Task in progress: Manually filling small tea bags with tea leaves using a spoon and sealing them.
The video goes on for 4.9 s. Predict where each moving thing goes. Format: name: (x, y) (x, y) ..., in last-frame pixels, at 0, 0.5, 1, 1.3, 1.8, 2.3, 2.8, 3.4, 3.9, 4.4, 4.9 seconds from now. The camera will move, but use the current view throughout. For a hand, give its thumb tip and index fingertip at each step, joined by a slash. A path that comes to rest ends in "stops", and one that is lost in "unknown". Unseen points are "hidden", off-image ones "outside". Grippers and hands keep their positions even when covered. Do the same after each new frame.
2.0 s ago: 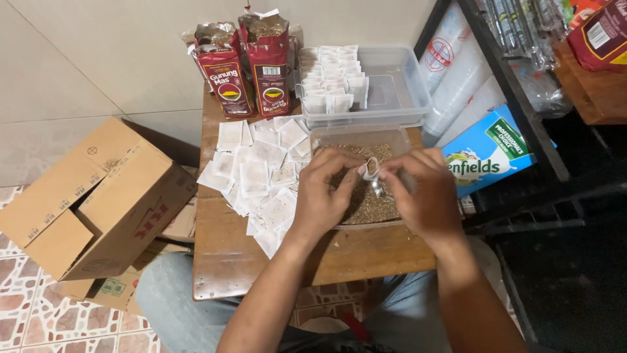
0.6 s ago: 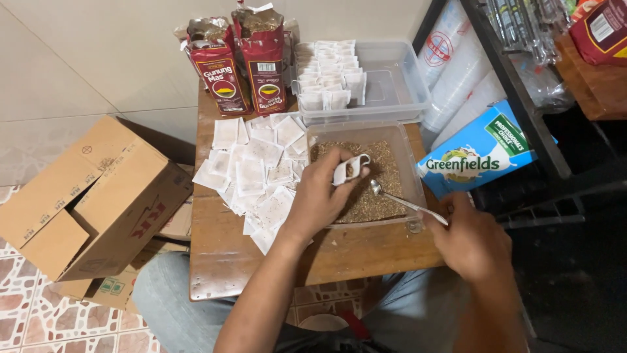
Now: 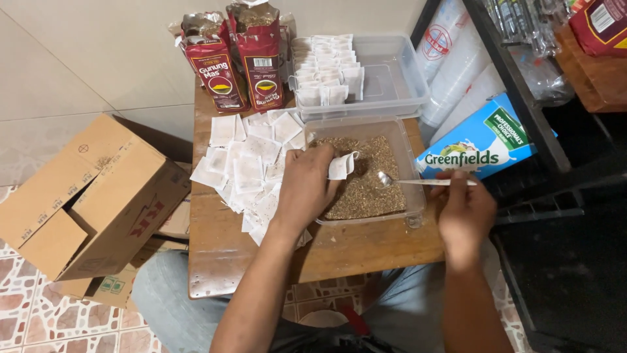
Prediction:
metal spoon: (427, 181) (442, 165) (415, 149) (415, 147) (416, 185) (390, 192) stops
white paper tea bag: (342, 167) (353, 169) (358, 175) (357, 175) (347, 164) (360, 170) (375, 163) (374, 165) (371, 164) (367, 166) (369, 175)
left hand: (338, 174)/(338, 162) (331, 174)/(337, 165) (357, 185)/(350, 172) (354, 185)/(351, 176) (371, 169)/(365, 178) (382, 179)/(373, 180) (361, 162)/(363, 155) (363, 163)/(368, 161) (360, 160)/(364, 160) (356, 157)/(358, 157) (365, 160)/(369, 158)
right hand: (460, 177)/(434, 181) (483, 148)/(454, 157) (457, 108)/(436, 132) (462, 101)/(441, 130) (453, 174)/(432, 181) (413, 167)/(418, 146) (393, 156)/(392, 153) (394, 159)/(390, 157) (393, 158)/(387, 152) (387, 157)/(380, 153) (378, 161)/(376, 158)

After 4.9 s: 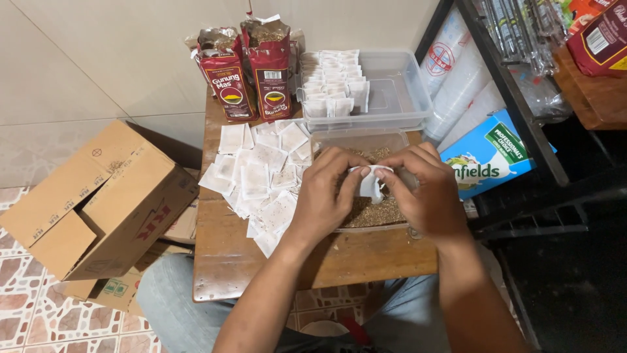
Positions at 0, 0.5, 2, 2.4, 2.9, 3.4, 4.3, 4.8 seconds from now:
white paper tea bag: (370, 182) (364, 178) (371, 180) (374, 179) (378, 186) (369, 174) (383, 182) (381, 190)
left hand: (366, 168)/(370, 166) (374, 185)/(368, 167) (369, 164)/(373, 164) (370, 166)/(375, 166) (375, 167)/(373, 170) (378, 180)/(373, 170) (375, 174)/(373, 174) (379, 183)/(378, 176)
right hand: (379, 170)/(377, 167) (381, 171)/(378, 168) (379, 167)/(379, 167) (383, 168)/(384, 166) (386, 167)/(382, 169) (385, 162)/(383, 164) (386, 178)/(387, 170) (388, 175)/(389, 178)

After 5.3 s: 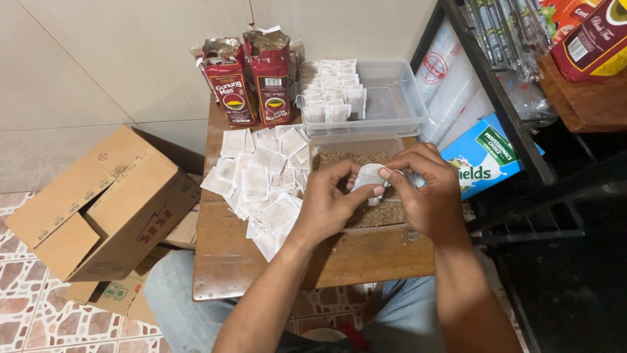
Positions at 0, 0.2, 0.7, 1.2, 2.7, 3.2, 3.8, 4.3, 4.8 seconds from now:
left hand: (380, 191)/(371, 182) (378, 194)/(373, 182) (379, 180)/(371, 152) (365, 169)/(367, 170) (380, 189)/(374, 181) (386, 189)/(375, 191) (380, 180)/(378, 191) (377, 178)/(376, 181) (368, 166)/(373, 164)
right hand: (382, 169)/(383, 172) (382, 167)/(383, 171) (386, 166)/(386, 165) (383, 178)/(381, 170) (383, 170)/(379, 172) (391, 162)/(390, 165) (393, 163)/(394, 166) (387, 170)/(387, 172) (385, 176)/(382, 172)

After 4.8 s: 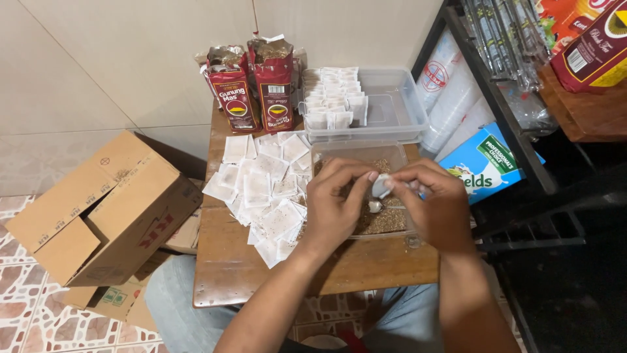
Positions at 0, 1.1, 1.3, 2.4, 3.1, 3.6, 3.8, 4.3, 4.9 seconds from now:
white paper tea bag: (382, 186) (375, 196) (371, 182) (371, 193) (375, 105) (360, 103) (362, 108) stops
left hand: (373, 174)/(378, 173) (374, 182)/(373, 183) (379, 191)/(364, 162) (368, 185)/(368, 185) (336, 194)/(334, 174) (341, 193)/(334, 176) (343, 192)/(336, 175) (341, 189)/(333, 174) (334, 184)/(333, 171)
right hand: (389, 184)/(386, 180) (382, 185)/(379, 186) (389, 178)/(388, 179) (379, 184)/(374, 183) (381, 106)/(379, 94) (365, 113)/(366, 103) (366, 118)/(374, 99) (369, 102)/(377, 91) (375, 52)/(363, 77)

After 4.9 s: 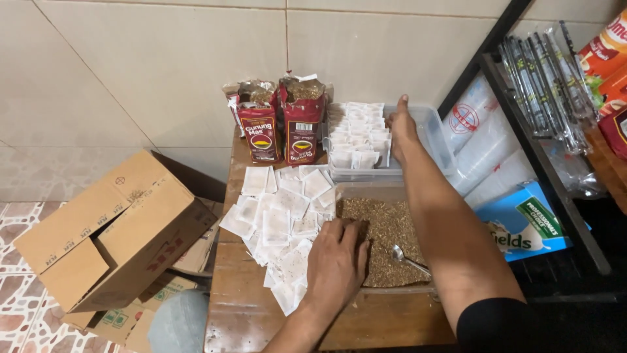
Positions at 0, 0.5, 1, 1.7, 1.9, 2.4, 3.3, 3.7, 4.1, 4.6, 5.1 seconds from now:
white paper tea bag: hidden hidden hidden (258, 222) (258, 222) (262, 230) (317, 259) (368, 250) (388, 244) (397, 250) (399, 259)
left hand: (364, 240)/(363, 225) (364, 240)/(364, 225) (364, 246)/(357, 234) (256, 247)/(243, 235) (259, 250)/(245, 240) (259, 250)/(245, 241) (318, 256)/(308, 257) (381, 252)/(366, 253) (397, 251)/(387, 247) (413, 265)/(409, 246) (404, 267)/(398, 243)
right hand: (407, 97)/(389, 117) (398, 122)/(391, 122) (369, 166)/(365, 152) (270, 236)/(269, 214) (269, 237)/(269, 219) (276, 234)/(274, 227) (329, 249)/(325, 241) (387, 254)/(391, 231) (409, 245)/(402, 243) (409, 267)/(399, 264) (401, 281)/(407, 290)

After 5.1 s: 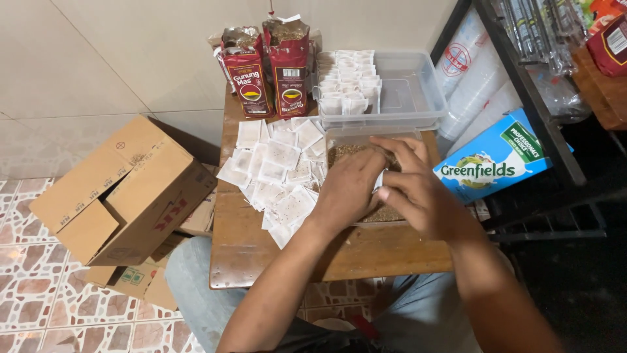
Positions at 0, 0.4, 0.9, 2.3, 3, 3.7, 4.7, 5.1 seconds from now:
metal spoon: (429, 212) (429, 212) (426, 180) (382, 144) (390, 204) (384, 211) (389, 197) (391, 191)
white paper tea bag: (379, 181) (354, 169) (358, 177) (346, 173) (346, 177) stops
left hand: (387, 193)/(380, 170) (372, 168)/(360, 164) (365, 183)/(359, 170) (351, 174)/(345, 166) (353, 169)/(346, 167) (337, 176)/(344, 166) (351, 174)/(353, 166) (349, 174)/(352, 167)
right hand: (377, 193)/(384, 204) (422, 176)/(428, 168) (434, 168)/(440, 166) (386, 150)/(385, 147) (398, 208)/(389, 202) (395, 216)/(390, 210) (402, 198)/(391, 194) (406, 198)/(400, 194)

